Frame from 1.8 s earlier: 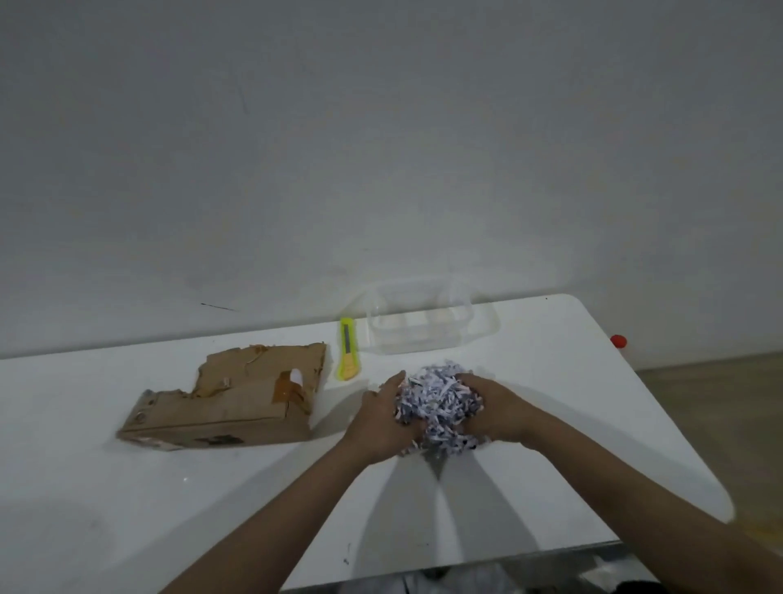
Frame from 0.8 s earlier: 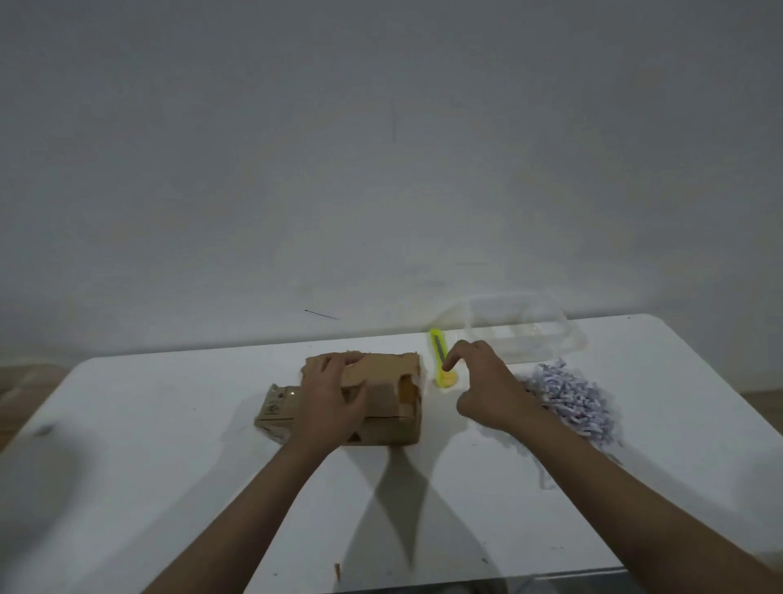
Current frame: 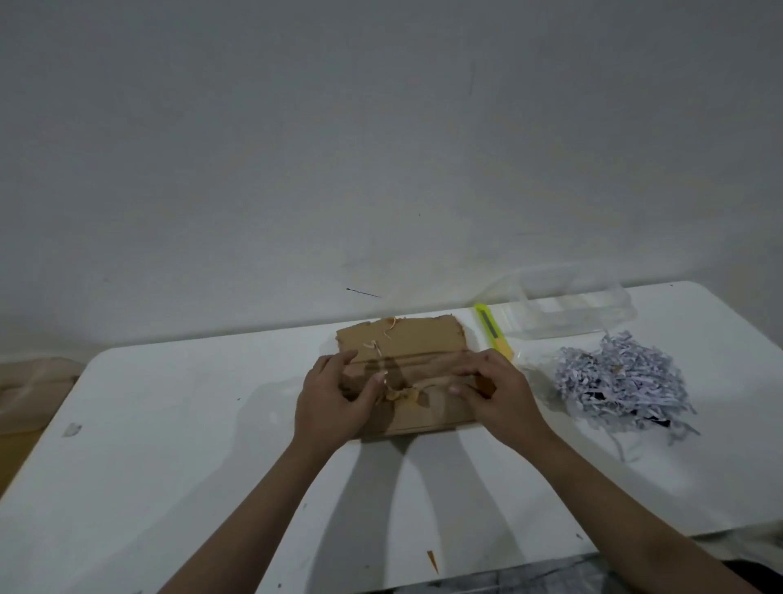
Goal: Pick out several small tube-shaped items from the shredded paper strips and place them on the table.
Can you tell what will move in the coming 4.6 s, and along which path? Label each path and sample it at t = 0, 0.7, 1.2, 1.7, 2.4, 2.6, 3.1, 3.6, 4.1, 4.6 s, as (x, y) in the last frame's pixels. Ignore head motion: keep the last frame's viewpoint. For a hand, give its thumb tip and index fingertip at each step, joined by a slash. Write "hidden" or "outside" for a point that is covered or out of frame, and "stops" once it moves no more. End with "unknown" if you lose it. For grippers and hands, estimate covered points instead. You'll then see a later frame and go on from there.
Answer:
torn brown cardboard box: (407, 382) (409, 400) (411, 406) (410, 404) (412, 412) (410, 412) (404, 408) (403, 411) (408, 408) (418, 404)
left hand: (380, 375)/(357, 352) (402, 439)/(358, 357) (398, 433)/(353, 354) (399, 429)/(351, 362) (387, 451)/(347, 375) (390, 458)/(346, 379) (385, 464)/(343, 386) (398, 446)/(390, 433) (411, 455)/(391, 389) (436, 463)/(400, 392)
right hand: (452, 389)/(453, 373) (467, 401)/(468, 387) (364, 368)/(374, 333) (389, 362)/(384, 353) (433, 411)/(441, 419) (389, 421)/(418, 412) (372, 426)/(394, 410) (408, 419)/(408, 401) (418, 410)/(420, 409) (520, 359)/(514, 353)

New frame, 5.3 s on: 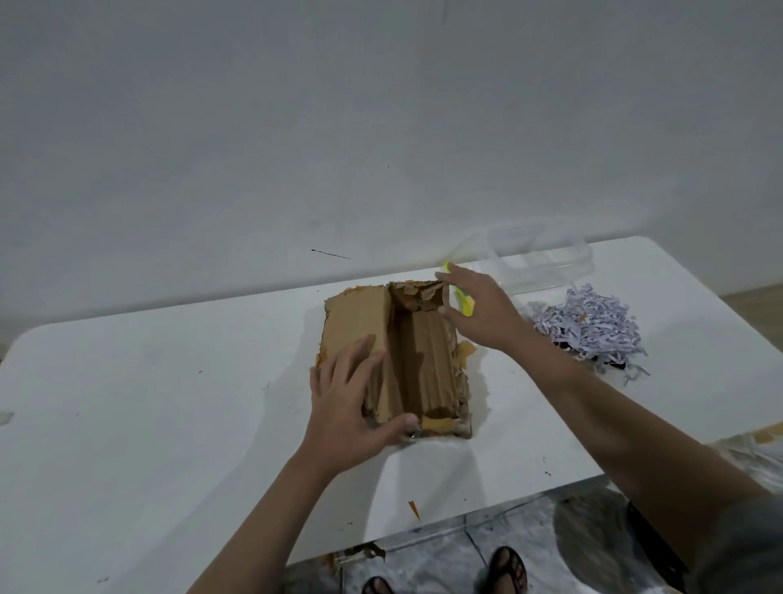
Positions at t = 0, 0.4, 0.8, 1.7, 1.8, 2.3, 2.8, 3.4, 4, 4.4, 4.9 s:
pile of shredded paper strips: (592, 327) (592, 327) (592, 327) (590, 325) (587, 327) (594, 334) (574, 345) (571, 342) (569, 344) (564, 346) (561, 347)
torn brown cardboard box: (398, 360) (371, 348) (367, 349) (390, 338) stops
left hand: (417, 412)/(388, 347) (344, 369)/(326, 350) (373, 385)/(318, 322) (605, 334)/(602, 309) (595, 336)/(589, 317) (565, 348)/(545, 327) (567, 356)/(538, 328) (563, 356)/(532, 329) stops
right hand: (441, 309)/(438, 276) (434, 334)/(440, 303) (411, 369)/(432, 339) (604, 336)/(592, 323) (605, 337)/(600, 328) (659, 312)/(646, 296) (559, 304)/(569, 295) (595, 293)/(593, 287) (603, 296)/(624, 302) (580, 309)/(578, 296) (613, 288)/(606, 292)

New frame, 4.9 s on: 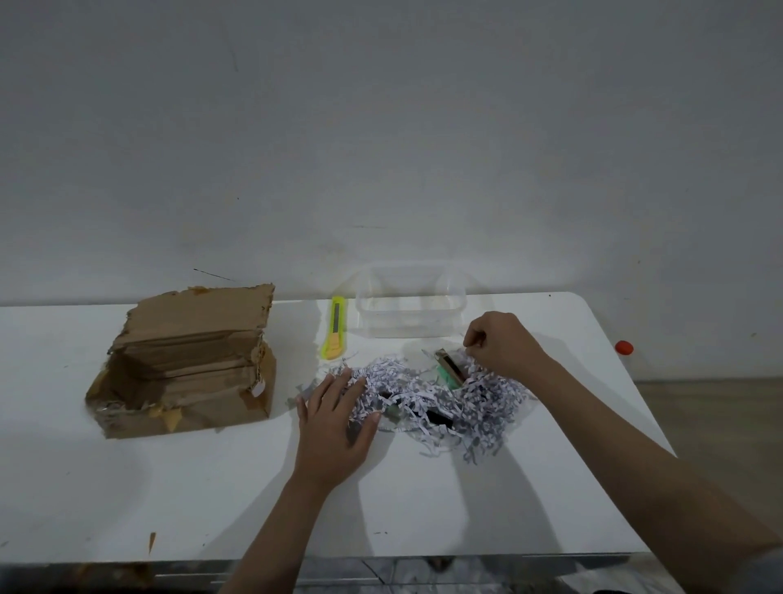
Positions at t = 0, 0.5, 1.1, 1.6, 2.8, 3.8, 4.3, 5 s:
pile of shredded paper strips: (426, 403) (424, 402) (421, 401) (421, 396) (418, 380) (418, 380) (418, 380) (430, 377)
green and tan tube bundle: (449, 370) (449, 372) (445, 369) (462, 352) (575, 457) (580, 390) (567, 398) (563, 397)
left hand: (376, 411)/(366, 379) (376, 411)/(365, 380) (376, 411)/(365, 379) (376, 411)/(365, 379) (475, 475)/(477, 426) (523, 482)/(517, 438) (512, 484)/(517, 451) (381, 415)/(381, 394)
right hand: (475, 347)/(467, 350) (448, 348)/(440, 347) (439, 357)/(425, 342) (463, 337)/(452, 328) (618, 464)/(624, 461) (605, 416)/(611, 417) (590, 432)/(592, 410) (445, 425)/(444, 416)

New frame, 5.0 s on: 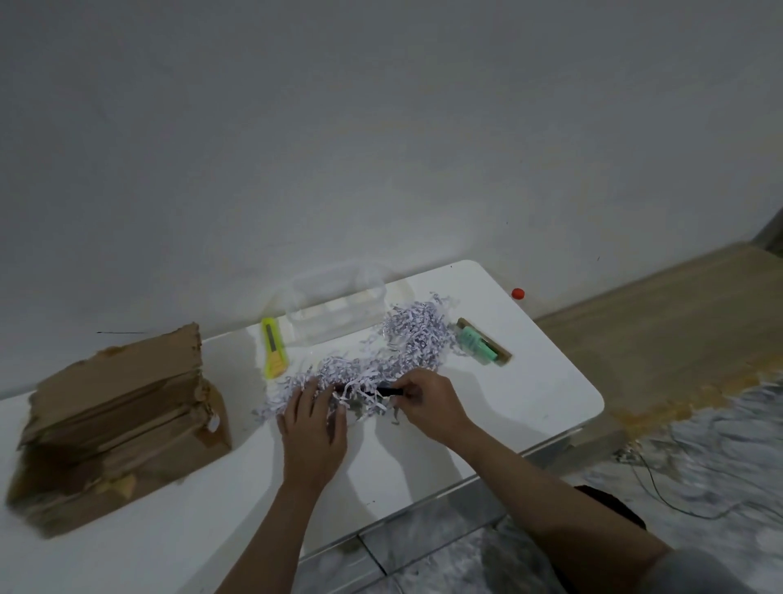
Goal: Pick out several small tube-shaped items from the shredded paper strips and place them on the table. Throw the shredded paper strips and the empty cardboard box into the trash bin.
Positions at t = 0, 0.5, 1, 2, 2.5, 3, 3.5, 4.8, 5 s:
pile of shredded paper strips: (373, 365) (366, 366) (365, 369) (377, 375) (377, 375) (373, 387) (369, 402) (374, 415) (382, 413)
green and black tube bundle: (377, 392) (376, 386) (398, 395) (492, 322) stops
left hand: (340, 407)/(333, 392) (341, 408)/(335, 391) (343, 410)/(334, 397) (354, 407)/(315, 379) (350, 402)/(299, 387) (342, 380)/(300, 375) (328, 397)/(295, 386) (360, 396)/(356, 375) (354, 391)/(347, 372)
right hand: (396, 396)/(393, 389) (395, 385)/(389, 376) (399, 377)/(396, 363) (514, 324)/(517, 322) (494, 327)/(497, 317) (393, 321)/(407, 307) (413, 346)/(405, 323) (388, 433)/(362, 365) (388, 407)/(381, 346)

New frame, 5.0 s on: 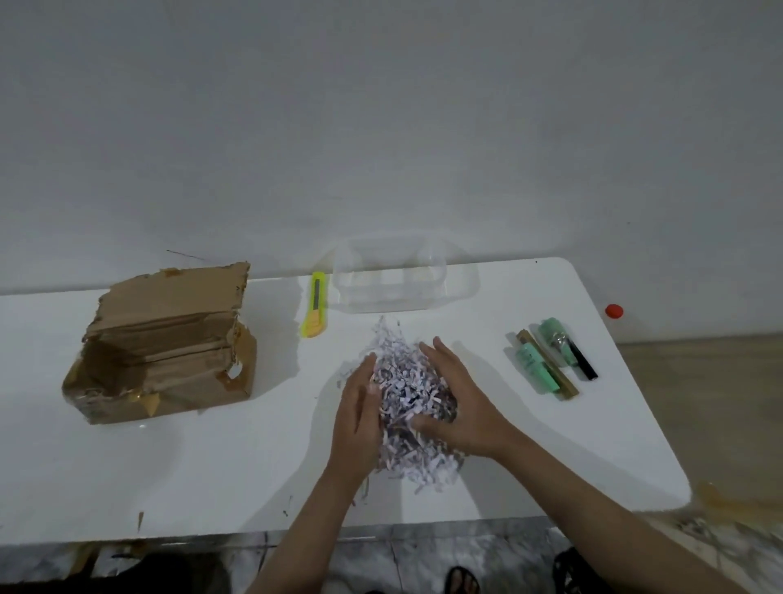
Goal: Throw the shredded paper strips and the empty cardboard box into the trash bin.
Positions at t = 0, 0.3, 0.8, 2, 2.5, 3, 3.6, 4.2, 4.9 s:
pile of shredded paper strips: (411, 402) (406, 400) (483, 389) outside outside stops
few loose paper scraps: hidden hidden (351, 375) (351, 375) (351, 375) (351, 375) (351, 375) (351, 375) (333, 398)
left hand: (376, 382)/(377, 357) (382, 382)/(393, 358) (445, 386)/(468, 368) (709, 582)/outside outside (423, 567)/(424, 542) (271, 450)/(225, 432) (261, 439)/(225, 431) (241, 445)/(227, 429)
right hand: (406, 413)/(420, 340) (408, 385)/(409, 359) (485, 403)/(480, 378) outside outside (509, 556)/(511, 532) (418, 415)/(459, 386) (351, 356)/(367, 324) (325, 405)/(353, 363)

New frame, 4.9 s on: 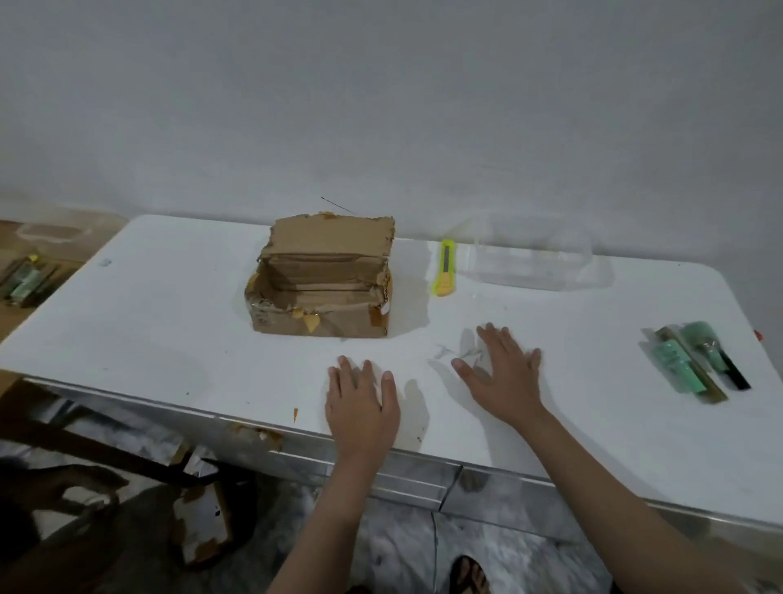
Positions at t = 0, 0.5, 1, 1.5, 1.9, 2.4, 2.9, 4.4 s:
few loose paper scraps: (455, 355) (417, 391) (419, 386) (448, 397) (545, 458) (770, 589) outside hidden
left hand: (382, 373)/(364, 359) (356, 386)/(361, 370) (358, 392)/(361, 370) (359, 391)/(361, 370) (415, 421)/(402, 387) (678, 551)/(660, 496) (753, 521)/(701, 455) (289, 257)/(260, 240)
right hand: (456, 357)/(481, 326) (420, 392)/(431, 368) (396, 380)/(420, 352) (443, 397)/(442, 385) (539, 440)/(555, 430) outside outside (380, 253)/(399, 244)

